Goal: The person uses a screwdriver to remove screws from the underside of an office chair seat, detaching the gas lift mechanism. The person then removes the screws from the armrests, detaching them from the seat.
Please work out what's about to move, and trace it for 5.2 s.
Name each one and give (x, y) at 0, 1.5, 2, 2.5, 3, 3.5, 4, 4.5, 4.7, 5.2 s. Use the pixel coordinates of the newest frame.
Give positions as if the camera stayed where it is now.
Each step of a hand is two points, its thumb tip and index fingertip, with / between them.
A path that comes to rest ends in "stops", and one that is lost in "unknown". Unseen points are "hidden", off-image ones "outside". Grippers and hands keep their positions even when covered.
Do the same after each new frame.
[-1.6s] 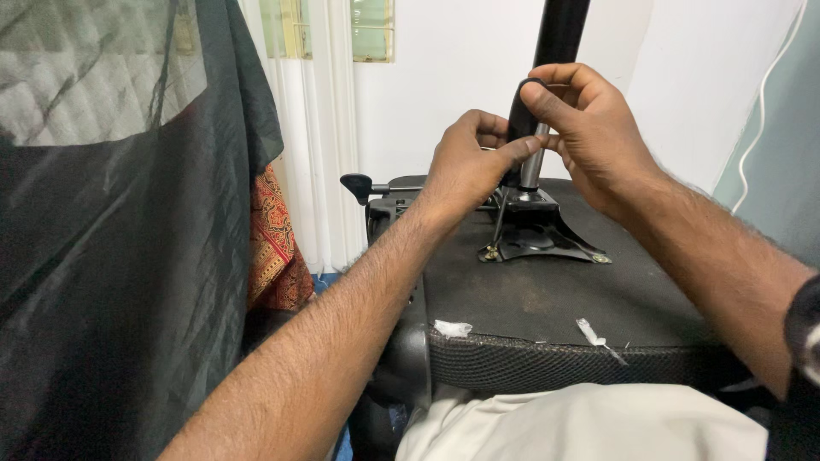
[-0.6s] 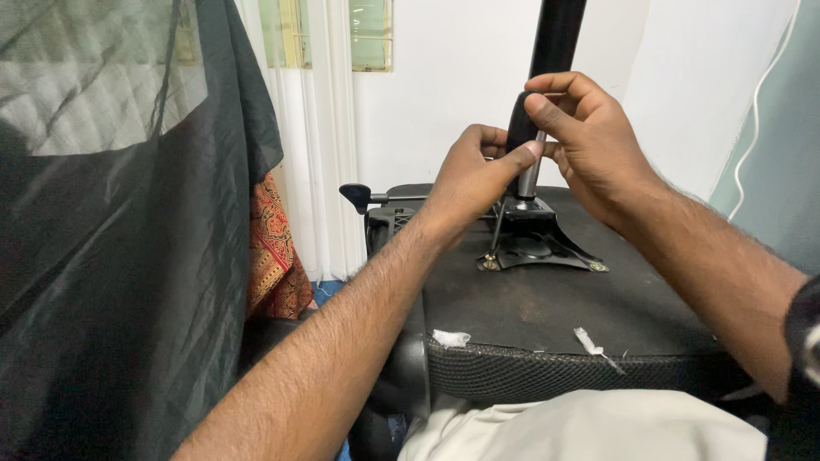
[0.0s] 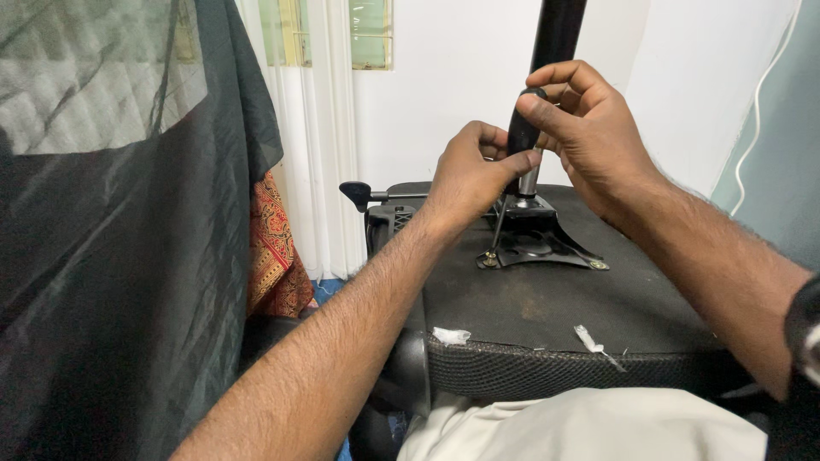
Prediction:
left hand: (533, 154)/(506, 144) (522, 150)/(507, 142) (519, 147)/(505, 140) (523, 144)/(503, 136) (527, 159)/(506, 148) (516, 159)/(507, 149) (521, 156)/(505, 143) (528, 164)/(501, 157) (527, 165)/(498, 157) (532, 174)/(503, 163)
right hand: (528, 101)/(531, 87) (523, 100)/(529, 81) (536, 97)/(522, 82) (532, 100)/(527, 83) (529, 100)/(528, 88) (538, 98)/(522, 83) (532, 102)/(530, 74) (518, 117)/(517, 87) (523, 118)/(515, 84) (521, 113)/(522, 89)

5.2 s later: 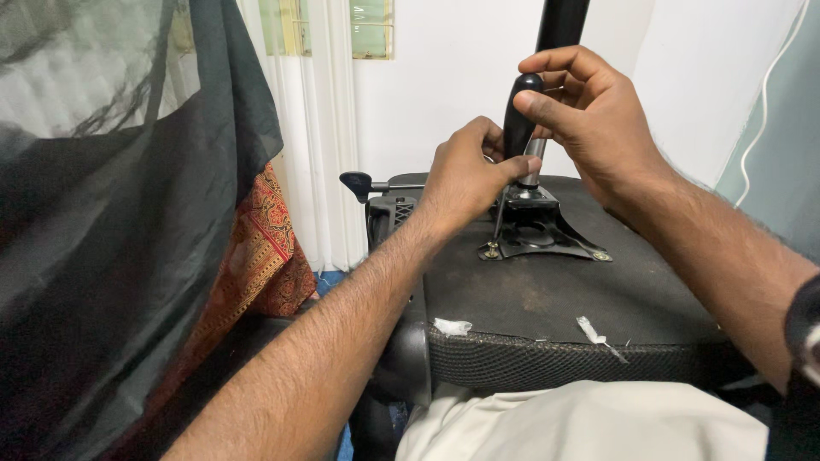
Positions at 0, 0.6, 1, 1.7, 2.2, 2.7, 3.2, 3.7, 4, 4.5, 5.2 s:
left hand: (534, 164)/(505, 154) (531, 161)/(504, 157) (527, 169)/(500, 168) (502, 255)/(493, 242) (502, 255)/(489, 245) (522, 142)/(508, 139) (532, 151)/(509, 142) (532, 162)/(508, 155) (536, 156)/(515, 147) (531, 165)/(508, 154) (535, 165)/(507, 158)
right hand: (524, 101)/(525, 76) (524, 107)/(524, 72) (529, 103)/(524, 71) (524, 105)/(524, 73) (538, 98)/(530, 70) (539, 98)/(530, 70) (533, 97)/(536, 73) (541, 90)/(535, 68) (538, 97)/(537, 71) (532, 97)/(535, 75) (532, 103)/(532, 72)

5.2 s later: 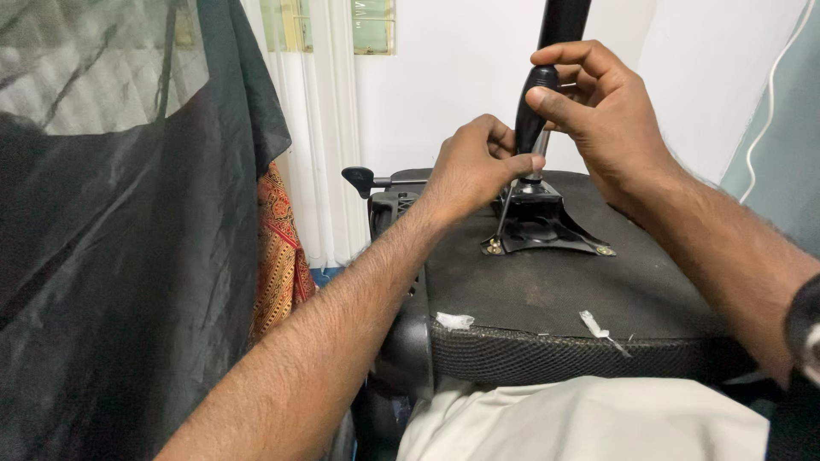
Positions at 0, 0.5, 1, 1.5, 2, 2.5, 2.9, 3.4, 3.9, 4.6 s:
right hand: (535, 98)/(535, 66) (534, 94)/(532, 69) (543, 91)/(535, 66) (553, 90)/(539, 60) (548, 99)/(538, 65) (539, 106)/(536, 70) (540, 103)/(534, 62) (522, 109)/(525, 66) (520, 105)/(530, 67) (522, 95)/(523, 71)

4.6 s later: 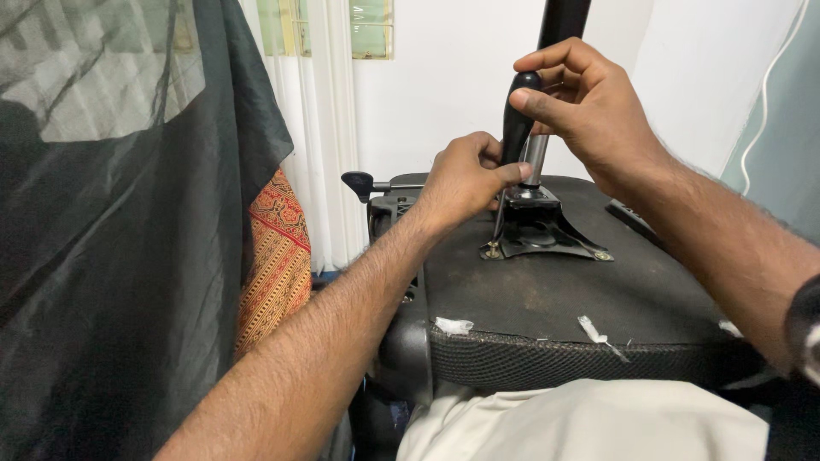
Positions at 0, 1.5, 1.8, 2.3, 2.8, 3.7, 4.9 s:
left hand: (525, 170)/(504, 169) (524, 159)/(507, 146) (524, 165)/(500, 160) (523, 163)/(506, 160) (519, 155)/(508, 143) (527, 160)/(502, 149) (520, 163)/(505, 155)

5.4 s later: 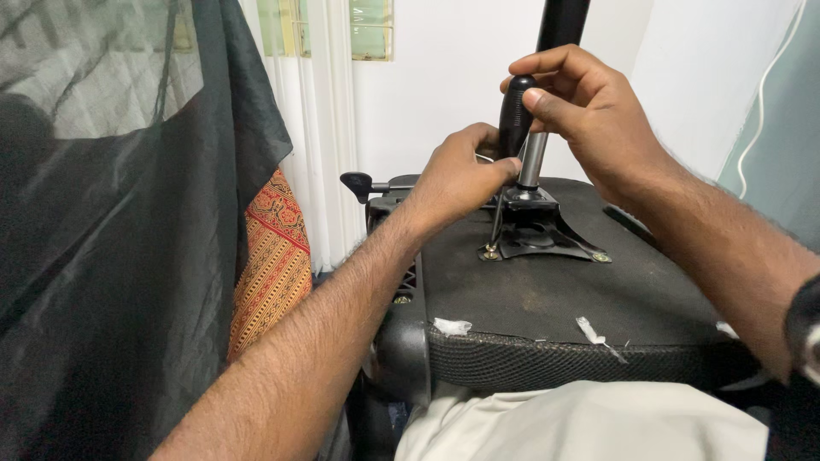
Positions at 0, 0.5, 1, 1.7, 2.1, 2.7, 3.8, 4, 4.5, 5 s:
black-handled screwdriver: (509, 154) (513, 156) (511, 156) (513, 155) (513, 156) (517, 155) (543, 161) (553, 165) (599, 173) (624, 175)
left hand: (518, 164)/(504, 147) (531, 179)/(498, 163) (518, 170)/(500, 154) (523, 171)/(500, 156) (525, 174)/(502, 164) (529, 175)/(507, 160) (496, 262)/(485, 250) (496, 261)/(486, 250) (496, 264)/(476, 259) (527, 256)/(518, 258)
right hand: (532, 98)/(517, 76) (517, 105)/(517, 83) (522, 99)/(522, 79) (524, 102)/(522, 77) (523, 100)/(521, 79) (527, 98)/(527, 78) (582, 115)/(576, 81) (600, 116)/(599, 83) (651, 123)/(657, 91) (683, 129)/(692, 96)

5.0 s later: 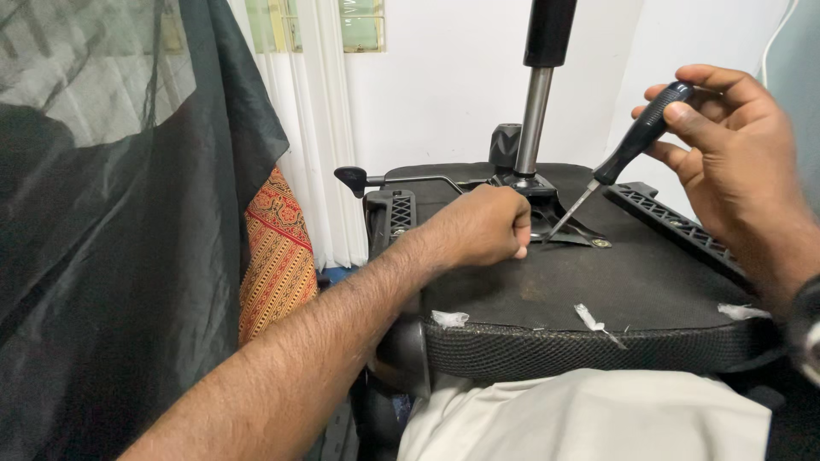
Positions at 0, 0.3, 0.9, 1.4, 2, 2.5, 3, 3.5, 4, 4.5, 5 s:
black-handled screwdriver: (618, 160) (657, 147) (670, 151) (652, 150) (639, 153) stops
left hand: (522, 245)/(513, 248) (548, 275)/(536, 265) (624, 172)/(611, 173) (660, 165)/(637, 165) (649, 133)/(639, 123) (651, 139)/(641, 129) (650, 135)/(641, 125) (650, 133)/(640, 124) (654, 132)/(632, 125) (656, 130)/(632, 122) (657, 116)/(643, 119)
right hand: (676, 111)/(685, 77) (705, 95)/(716, 58) (713, 94)/(722, 61) (689, 98)/(693, 66) (655, 94)/(657, 76) (668, 91)/(669, 78) (673, 83)/(670, 67) (664, 89)/(663, 68) (674, 86)/(667, 65) (671, 83)/(665, 63) (689, 82)/(670, 64)

